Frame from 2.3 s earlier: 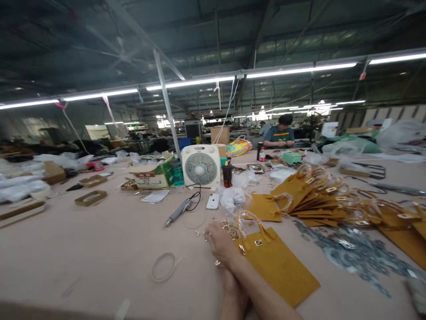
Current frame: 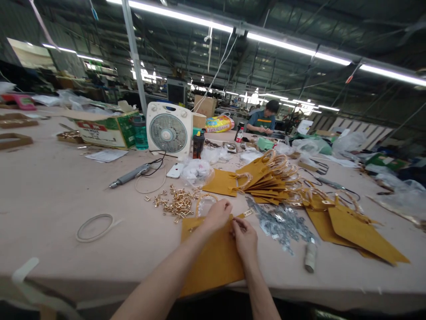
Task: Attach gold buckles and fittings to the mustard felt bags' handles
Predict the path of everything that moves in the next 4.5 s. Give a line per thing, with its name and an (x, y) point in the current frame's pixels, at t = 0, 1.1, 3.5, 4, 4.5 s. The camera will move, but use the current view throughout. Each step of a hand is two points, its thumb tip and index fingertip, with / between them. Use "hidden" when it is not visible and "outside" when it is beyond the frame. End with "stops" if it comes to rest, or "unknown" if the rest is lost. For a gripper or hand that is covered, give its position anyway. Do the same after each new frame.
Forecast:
mustard felt bag panel with handle: (213, 255) (211, 255) (219, 268) (216, 273) (217, 272)
left hand: (230, 207)/(231, 209) (226, 228)/(217, 215) unknown
right hand: (234, 221)/(233, 220) (229, 223)/(228, 222) (256, 237)/(257, 224) (245, 234)/(249, 228) (243, 234)/(241, 229)

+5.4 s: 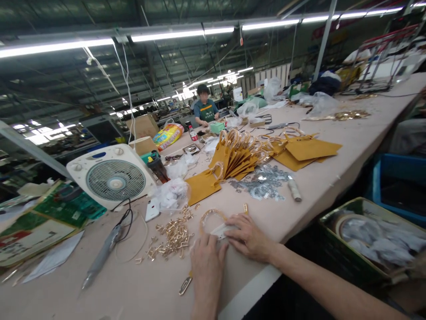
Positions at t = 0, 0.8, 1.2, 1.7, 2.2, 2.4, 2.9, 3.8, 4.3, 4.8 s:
mustard felt bag panel with handle: (234, 271) (233, 277) (241, 267) (236, 268) (240, 262) (245, 253) (244, 251) (231, 252) (232, 253) (228, 257)
left hand: (223, 244)/(220, 244) (220, 245)/(220, 245) (221, 242)/(217, 236) (238, 230)/(237, 222) (239, 224)/(239, 224) (239, 221)/(240, 225) (238, 220)/(239, 225) (241, 224)/(237, 220) stops
right hand: (232, 241)/(224, 237) (233, 243)/(223, 235) (249, 229)/(237, 217) (245, 226)/(234, 223) (247, 220)/(239, 216) (248, 221)/(239, 214) (247, 221)/(239, 212) (268, 193)/(263, 191) (268, 194)/(263, 192) (266, 195)/(267, 197)

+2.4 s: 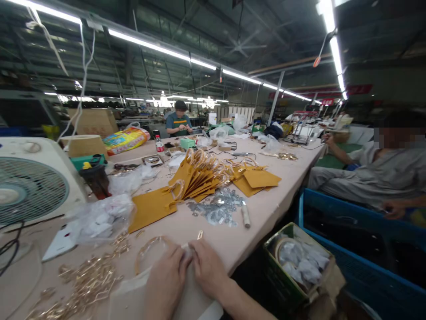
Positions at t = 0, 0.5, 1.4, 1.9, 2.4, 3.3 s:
mustard felt bag panel with handle: (184, 300) (185, 297) (168, 302) (168, 303) (162, 311) outside
small silver backing plate: hidden hidden hidden hidden (219, 223) (181, 261)
left hand: (186, 255)/(187, 260) (185, 254)/(186, 260) (187, 259)/(184, 254) (188, 259)/(184, 254) (187, 262)/(183, 256) (185, 272)/(180, 260)
right hand: (196, 255)/(187, 246) (196, 254)/(189, 243) (222, 220)/(219, 217) (222, 221)/(218, 218) (220, 223)/(221, 225) (182, 258)/(182, 250)

